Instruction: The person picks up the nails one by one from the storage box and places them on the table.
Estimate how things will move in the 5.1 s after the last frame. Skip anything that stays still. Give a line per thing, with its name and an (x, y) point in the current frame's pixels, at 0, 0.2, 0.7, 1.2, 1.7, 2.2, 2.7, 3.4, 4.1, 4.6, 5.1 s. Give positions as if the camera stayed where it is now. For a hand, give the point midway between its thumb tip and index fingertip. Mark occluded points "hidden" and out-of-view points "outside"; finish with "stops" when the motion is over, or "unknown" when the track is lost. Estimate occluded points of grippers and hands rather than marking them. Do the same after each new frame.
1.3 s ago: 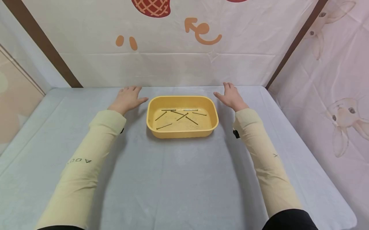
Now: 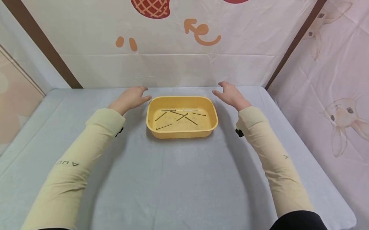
left hand: (142, 93) (143, 93) (146, 95) (148, 96) (149, 96) (148, 97) (147, 98) stops
right hand: (209, 87) (208, 88) (205, 90) (202, 92) (199, 93) (195, 95) (191, 99) (187, 102) (185, 106) (185, 109) (184, 112)

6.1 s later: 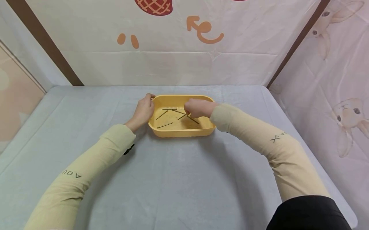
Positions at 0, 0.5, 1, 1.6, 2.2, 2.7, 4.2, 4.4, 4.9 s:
dark metal nail: (193, 119) (193, 119) (193, 119) (194, 120) (192, 119) (194, 117) (199, 111) (200, 108) (201, 103)
right hand: (183, 115) (184, 117) (184, 116) (185, 116) (184, 115) (185, 113) (191, 109) (191, 107) (193, 103)

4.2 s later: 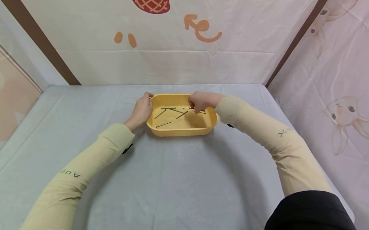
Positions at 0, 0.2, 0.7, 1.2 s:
dark metal nail: (198, 110) (198, 107) (200, 102) (204, 98)
right hand: (189, 109) (190, 106) (191, 102) (195, 98)

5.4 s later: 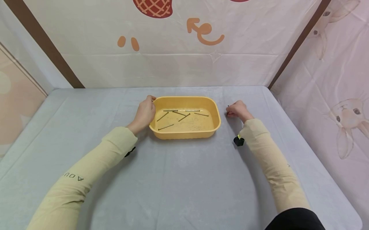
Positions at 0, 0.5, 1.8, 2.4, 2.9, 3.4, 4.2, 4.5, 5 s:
right hand: (221, 111) (222, 112) (219, 111) (217, 109) (212, 106) (205, 106) (196, 107) (195, 107) (194, 109)

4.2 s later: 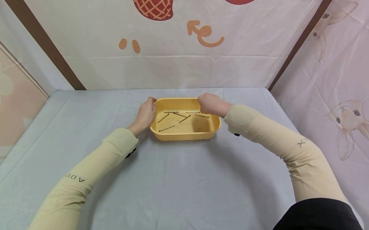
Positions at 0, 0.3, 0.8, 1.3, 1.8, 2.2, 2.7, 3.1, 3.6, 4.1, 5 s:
right hand: (197, 108) (195, 108) (194, 110) (193, 111) (191, 110) (189, 111) (189, 111) (189, 111) (189, 112) (190, 113) (191, 109)

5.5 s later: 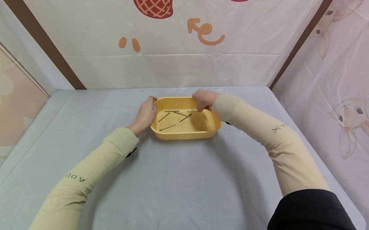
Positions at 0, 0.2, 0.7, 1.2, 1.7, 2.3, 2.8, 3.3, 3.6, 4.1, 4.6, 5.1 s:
dark metal nail: (206, 109) (207, 107) (208, 106) (211, 106) (210, 106) (211, 104) (215, 105) (217, 105) (218, 106) (224, 106) (227, 106) (231, 107)
right hand: (194, 106) (194, 105) (195, 104) (199, 104) (200, 106) (200, 104) (203, 104) (204, 105) (207, 104) (213, 104) (218, 104) (221, 104)

